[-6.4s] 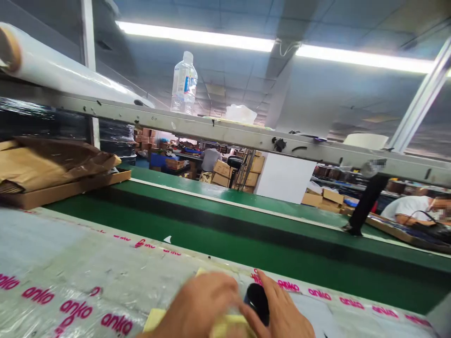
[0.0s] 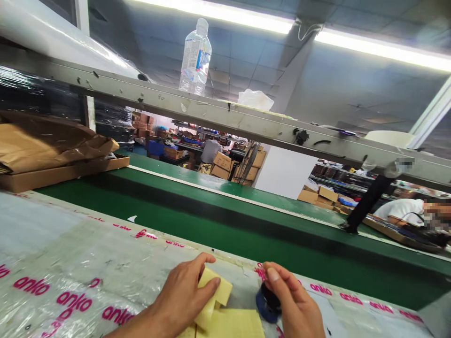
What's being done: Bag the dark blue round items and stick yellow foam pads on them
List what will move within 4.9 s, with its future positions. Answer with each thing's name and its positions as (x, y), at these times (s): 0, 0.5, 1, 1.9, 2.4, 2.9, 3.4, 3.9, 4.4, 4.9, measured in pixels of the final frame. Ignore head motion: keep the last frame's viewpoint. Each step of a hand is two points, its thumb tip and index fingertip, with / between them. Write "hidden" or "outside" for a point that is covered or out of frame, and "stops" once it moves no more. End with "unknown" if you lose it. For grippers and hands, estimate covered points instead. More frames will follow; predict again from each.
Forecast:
dark blue round item: (268, 302) (268, 302) (273, 297) (265, 287) (269, 291) stops
small curled yellow sticker strip: (212, 296) (219, 283) (210, 267) stops
left hand: (215, 279)/(215, 266) (221, 273)/(224, 254) (265, 316)/(271, 275) (263, 313)/(259, 278) (264, 315)/(264, 285) (268, 313)/(267, 283) (270, 313)/(266, 284) (270, 312)/(268, 283) (268, 311)/(268, 284) (264, 310)/(266, 283)
right hand: (270, 268)/(264, 267) (281, 298)/(281, 273) (303, 288)/(288, 279) (288, 296)/(275, 284) (286, 300)/(274, 288) (285, 301)/(274, 289) (282, 300)/(274, 289) (281, 300)/(273, 290) (280, 301)/(273, 289) (276, 298)/(273, 289)

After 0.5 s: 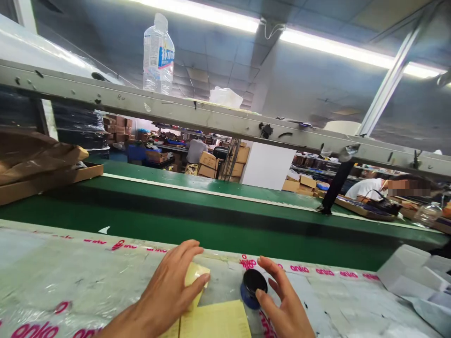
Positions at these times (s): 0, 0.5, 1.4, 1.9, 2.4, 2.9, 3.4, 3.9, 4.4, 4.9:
dark blue round item: (253, 288) (254, 286) (246, 279) stops
small curled yellow sticker strip: (194, 284) (183, 270) stops
left hand: (202, 274)/(204, 254) (247, 307)/(253, 266) (246, 304)/(241, 271) (247, 305)/(246, 277) (251, 303)/(249, 275) (253, 303)/(248, 276) (252, 301)/(250, 274) (251, 301)/(249, 275) (247, 301)/(248, 275) (245, 301)/(249, 274)
right hand: (260, 286)/(260, 263) (278, 274)/(267, 268) (266, 284)/(257, 274) (265, 287)/(256, 278) (264, 288)/(256, 279) (262, 289)/(256, 279) (260, 288)/(255, 280) (260, 290)/(254, 279) stops

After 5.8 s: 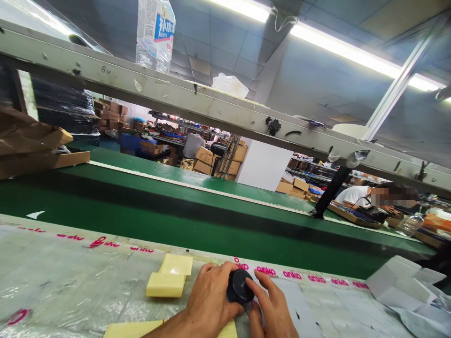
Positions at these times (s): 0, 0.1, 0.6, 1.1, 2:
left hand: (233, 309)/(240, 277) (232, 309)/(240, 277) (232, 310)/(240, 276) (233, 312)/(239, 277) (212, 250)/(221, 228)
right hand: (260, 306)/(247, 282) (260, 306)/(247, 281) (260, 305)/(250, 279) (259, 302)/(253, 278) (249, 294)/(262, 268)

